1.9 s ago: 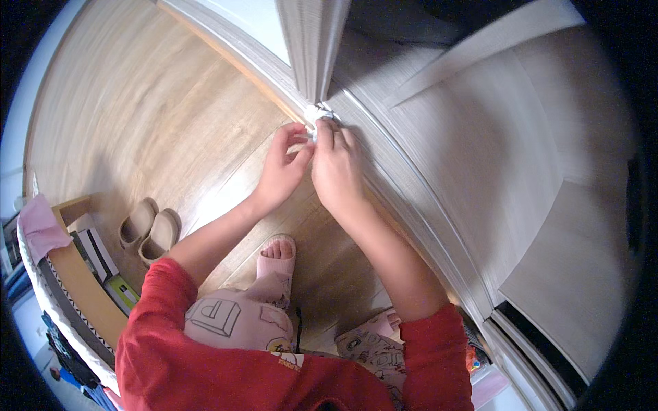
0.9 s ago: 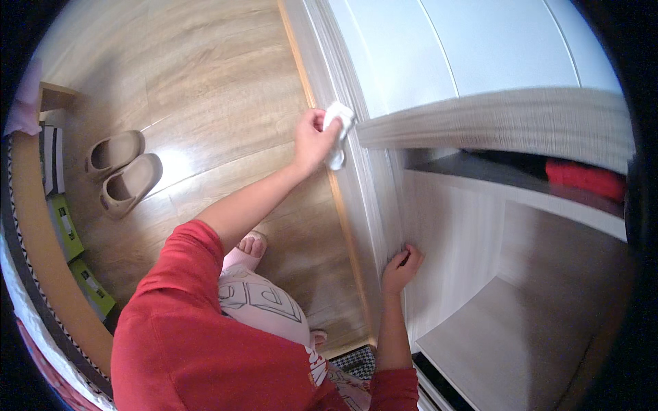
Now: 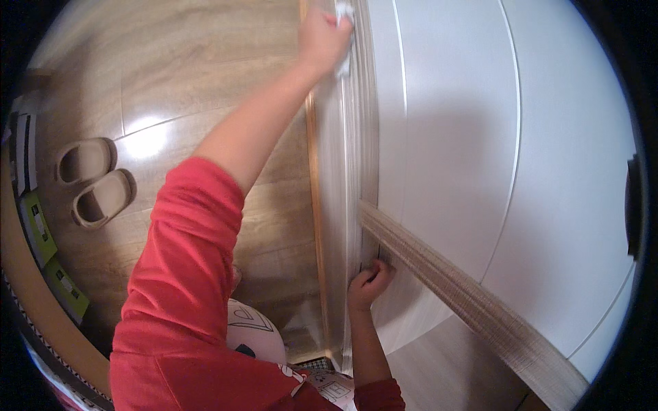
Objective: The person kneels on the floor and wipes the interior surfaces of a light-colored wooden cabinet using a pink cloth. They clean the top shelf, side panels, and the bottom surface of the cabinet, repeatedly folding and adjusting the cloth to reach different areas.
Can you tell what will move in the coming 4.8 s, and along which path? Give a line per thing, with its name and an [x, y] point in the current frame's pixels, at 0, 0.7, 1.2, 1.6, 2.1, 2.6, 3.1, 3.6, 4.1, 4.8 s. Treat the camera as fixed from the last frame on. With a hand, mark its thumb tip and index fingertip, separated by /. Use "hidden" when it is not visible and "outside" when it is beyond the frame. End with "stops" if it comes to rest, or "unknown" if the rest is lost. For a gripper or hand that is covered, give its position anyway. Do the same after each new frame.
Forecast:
white wet wipe: [344, 36] [344, 25] [352, 158] [327, 187] [360, 147] [395, 199] [463, 150] [459, 160] [447, 108] [391, 276]
left hand: [347, 21]/[334, 30] [350, 6]/[338, 14] [355, 141]/[339, 147] [331, 173]/[319, 171] [353, 145]/[349, 128] [400, 194]/[406, 188] [469, 155]/[471, 141] [481, 160]/[481, 152] [454, 99]/[454, 90] [403, 283]/[411, 258]
right hand: [373, 269]/[377, 260] [371, 276]/[376, 266] [374, 271]/[378, 260] [377, 258]/[380, 247] [385, 266]/[385, 260] [347, 339]/[344, 335] [336, 342]/[333, 338] [323, 340]/[322, 335] [323, 342]/[322, 335] [332, 365]/[339, 352]

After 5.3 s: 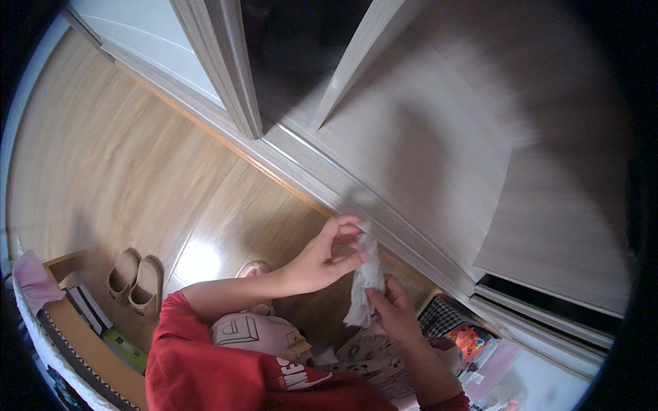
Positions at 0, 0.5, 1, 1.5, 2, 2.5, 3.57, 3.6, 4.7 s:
white wet wipe: [366, 279] [307, 139] [347, 84] [299, 124] [395, 304] [456, 378] [476, 369] [476, 369] [487, 336]
left hand: [361, 259]/[361, 226] [312, 154]/[298, 134] [337, 89]/[340, 83] [313, 136]/[308, 136] [381, 274]/[398, 269] [407, 145]/[403, 111] [481, 199]/[492, 226] [485, 201]/[496, 228] [338, 295]/[329, 284]
right hand: [365, 291]/[368, 277] [363, 299]/[364, 286] [356, 306]/[354, 296] [349, 310]/[347, 293] [408, 275]/[389, 266] [466, 364]/[454, 356] [486, 360]/[473, 347] [487, 360]/[473, 346] [495, 334]/[497, 323]

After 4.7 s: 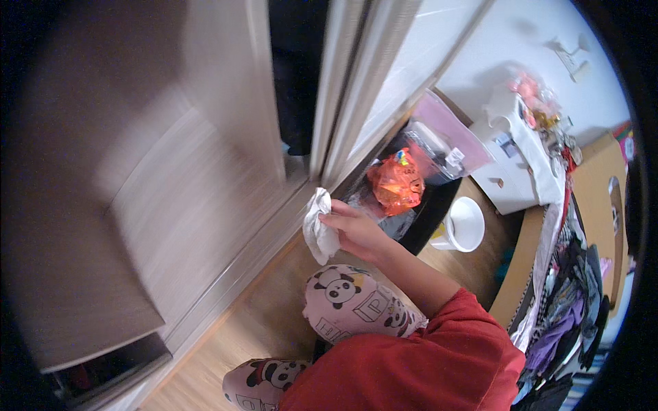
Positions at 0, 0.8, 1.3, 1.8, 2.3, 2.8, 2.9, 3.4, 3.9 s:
white wet wipe: [320, 226] [474, 247] [482, 229] hidden hidden hidden hidden hidden hidden
pale pink cloth: hidden [190, 349] [182, 348] [217, 321] [265, 269] [250, 274] [249, 266] [208, 286] [174, 306]
left hand: [216, 369]/[218, 365] [195, 328]/[204, 322] [189, 313]/[201, 307] [196, 294]/[203, 279] [216, 291]/[198, 274] [194, 304]/[206, 289] [186, 316]/[197, 298] [123, 324]/[140, 323] [119, 346]/[107, 296]
right hand: [320, 216]/[311, 207] [482, 236]/[477, 238] [504, 224]/[502, 224] [433, 243]/[437, 236] [258, 256]/[252, 241] [244, 250]/[237, 240] [256, 232]/[238, 231] [234, 230]/[228, 227] [202, 319]/[161, 265]

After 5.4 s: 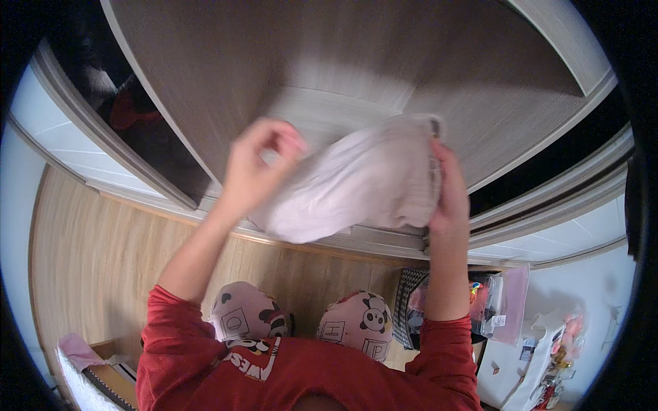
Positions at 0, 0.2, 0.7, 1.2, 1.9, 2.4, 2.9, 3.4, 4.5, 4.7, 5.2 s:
pale pink cloth: [360, 180] [354, 168] [332, 187] [385, 130] [200, 61] [344, 171] [352, 218] [271, 261] [250, 243] [262, 232] [319, 184]
left hand: [299, 149]/[295, 138] [357, 211]/[350, 164] [315, 169]/[317, 162] [289, 202]/[298, 227] [174, 210]/[195, 203] [182, 243]/[188, 233] [181, 263]/[187, 252] [149, 215]/[170, 200] [197, 203]/[218, 197] [273, 250]/[280, 225] [282, 285]/[267, 225]
right hand: [432, 143]/[412, 139] [382, 154]/[364, 137] [362, 173]/[344, 148] [485, 97]/[451, 80] outside [507, 123]/[493, 114] [517, 200]/[512, 196] [434, 192]/[419, 180] [291, 225]/[282, 217] [275, 212]/[261, 210] [314, 132]/[298, 133]

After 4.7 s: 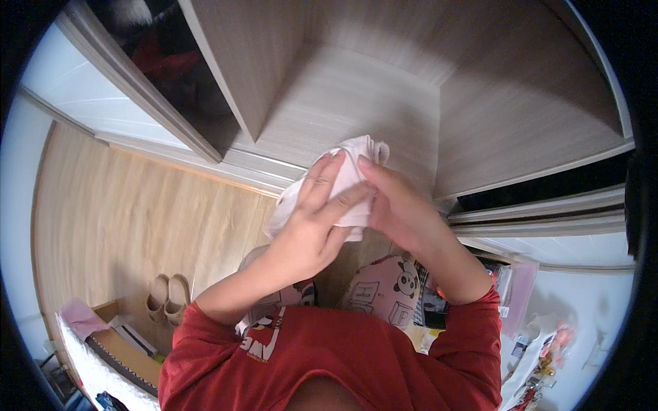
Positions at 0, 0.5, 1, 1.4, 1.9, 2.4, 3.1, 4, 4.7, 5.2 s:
pale pink cloth: [339, 185] [387, 148] [370, 114] [368, 167] [380, 157] [408, 205] [415, 191] [384, 180] [417, 155] [419, 119]
left hand: [349, 205]/[357, 181] [322, 243]/[308, 182] [292, 124]/[303, 110] [297, 171]/[308, 164] [294, 163]/[300, 159] [297, 161]/[301, 162] [307, 160]/[311, 160] [313, 119]/[315, 111] [306, 118]/[305, 101] [300, 135]/[301, 120]
right hand: [361, 166]/[338, 163] [414, 101]/[391, 97] [461, 104]/[450, 100] [434, 165]/[431, 163] [354, 156]/[357, 140] [403, 188]/[421, 184] [410, 164]/[427, 156] [361, 170]/[365, 154] [413, 127]/[429, 125] [413, 95]/[427, 95]

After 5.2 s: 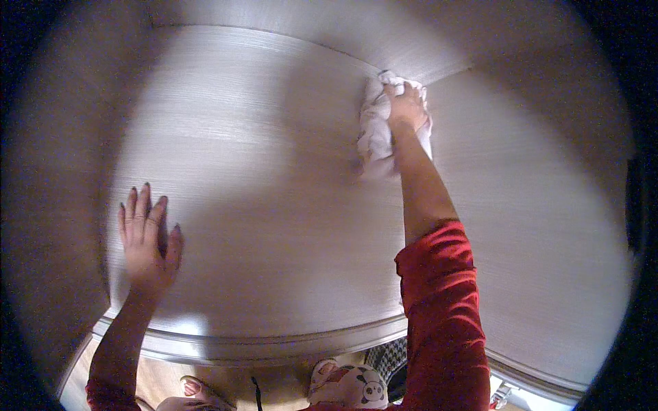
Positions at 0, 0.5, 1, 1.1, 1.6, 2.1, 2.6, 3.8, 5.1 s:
pale pink cloth: [391, 125] [373, 127] [363, 139] [358, 140] [275, 127] [178, 115] [171, 119] [168, 119] [167, 239]
left hand: [168, 230]/[161, 198] [170, 245]/[162, 217] [169, 250]/[158, 223] [168, 253]/[157, 228] [177, 258]/[162, 232] [183, 263]/[165, 236] [186, 262]/[169, 236] [194, 273]/[193, 255] [260, 390]/[265, 384]
right hand: [385, 85]/[407, 83] [364, 82]/[392, 89] [350, 103]/[369, 92] [349, 103]/[372, 96] [242, 87]/[258, 73] [128, 110]/[137, 90] [126, 124]/[125, 105] [124, 118]/[124, 94] [126, 278]/[113, 265]

